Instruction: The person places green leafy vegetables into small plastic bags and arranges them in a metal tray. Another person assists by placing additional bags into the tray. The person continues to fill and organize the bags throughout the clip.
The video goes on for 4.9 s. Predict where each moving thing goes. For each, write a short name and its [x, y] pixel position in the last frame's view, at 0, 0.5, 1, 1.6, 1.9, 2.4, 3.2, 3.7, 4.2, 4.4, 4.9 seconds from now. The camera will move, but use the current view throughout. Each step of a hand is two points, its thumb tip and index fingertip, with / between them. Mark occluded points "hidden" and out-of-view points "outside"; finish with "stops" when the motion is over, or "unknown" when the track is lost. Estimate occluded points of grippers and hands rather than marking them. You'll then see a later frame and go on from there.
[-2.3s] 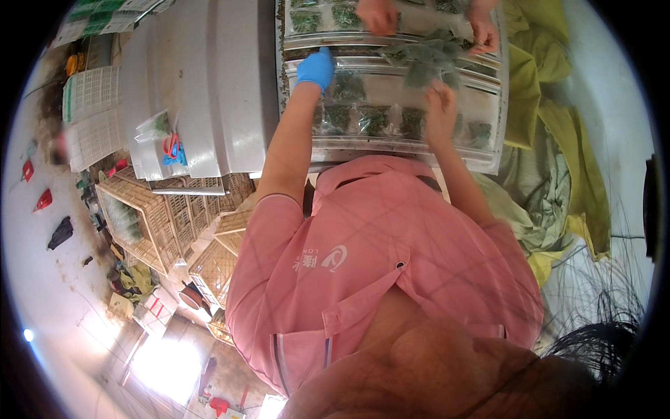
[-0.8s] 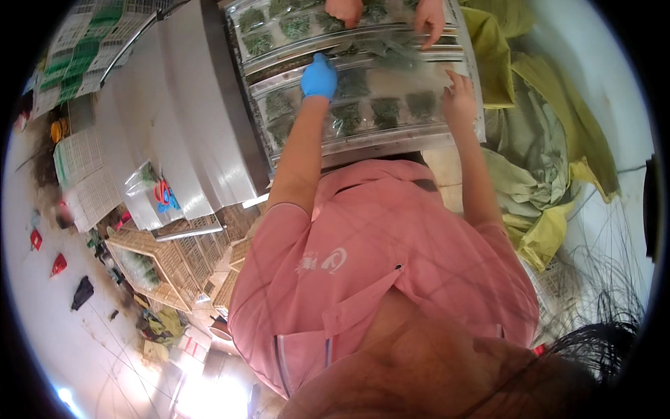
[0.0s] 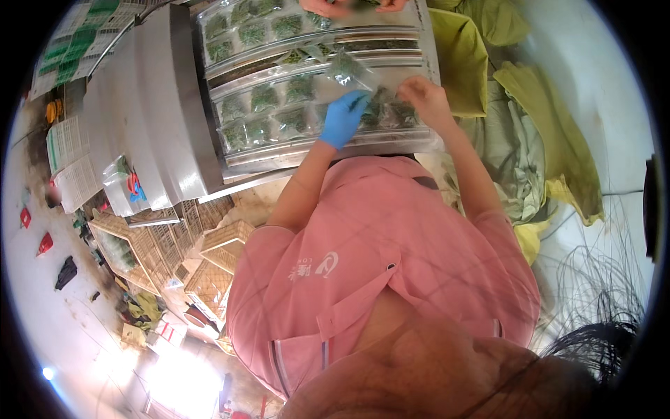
clear bag of greens: [387, 100] [403, 94] [397, 77] [401, 77] hidden hidden [407, 75] stops
clear bag of greens: [347, 71] [341, 69] [334, 69] [353, 77] [365, 67] [366, 86] [362, 81] stops
clear bag of greens: [317, 50] [317, 50] [317, 50] [317, 50] [317, 50] [317, 50] [317, 50] [325, 49] [342, 89] [346, 95] [329, 89]
left hand: [368, 100]/[366, 94] [390, 72]/[378, 65] [376, 62]/[365, 58] [344, 67]/[344, 64] [344, 76]/[344, 73] [345, 89]/[339, 85] [345, 76]/[337, 73] [342, 80]/[332, 77] [329, 88]/[317, 76] [326, 92]/[318, 89] [312, 77]/[303, 76]
right hand: [407, 88]/[406, 87] [423, 79]/[424, 74] [413, 57]/[415, 53] [416, 51]/[419, 46] [389, 78]/[384, 66] [384, 69]/[383, 65] [379, 57]/[380, 52] [345, 54]/[344, 43] [360, 72]/[359, 66] stops

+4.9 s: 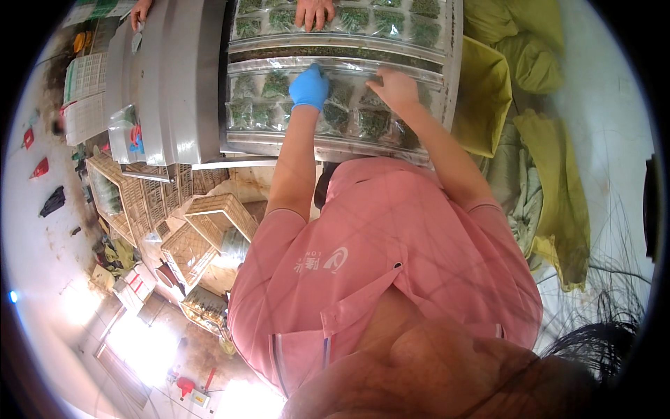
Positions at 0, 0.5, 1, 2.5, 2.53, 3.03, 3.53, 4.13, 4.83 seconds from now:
steel vacuum sealer lid: [167, 78] [167, 78] [167, 78] [159, 85] [163, 85] [307, 48] [336, 49] [337, 43] [337, 43]
bunch of sealed vegetable packets: hidden hidden hidden hidden hidden [127, 175] [127, 175] [132, 149] [108, 146]
left hand: [328, 75]/[320, 72] [293, 94]/[282, 94] [163, 186]/[150, 182] [124, 182]/[123, 183] [124, 184]/[123, 185] [251, 186]/[243, 180] [302, 183]/[298, 175] [208, 122]/[187, 109] [158, 127]/[137, 121]
right hand: [371, 83]/[379, 76] [372, 67]/[374, 59] [296, 111]/[297, 108] [171, 238]/[164, 236] [169, 250]/[162, 248] [278, 191]/[278, 185] [320, 182]/[327, 176] [206, 164]/[200, 158] [168, 150]/[166, 148]

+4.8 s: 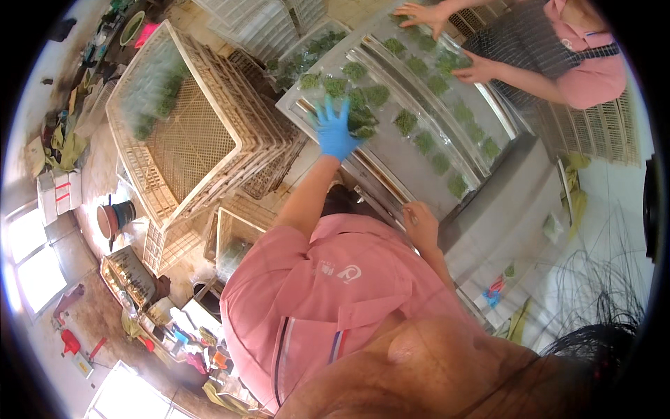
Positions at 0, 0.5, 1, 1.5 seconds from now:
bunch of sealed vegetable packets: [343, 103] [321, 68] hidden hidden
bunch of sealed vegetable packets: [424, 141] [424, 141] [410, 124] [383, 117]
left hand: [366, 138]/[348, 97] [319, 80]/[287, 59] [381, 112]/[370, 85] [394, 152]/[404, 129]
right hand: [407, 211]/[408, 207] [442, 209]/[447, 202] [431, 194]/[451, 178] [427, 184]/[440, 165]

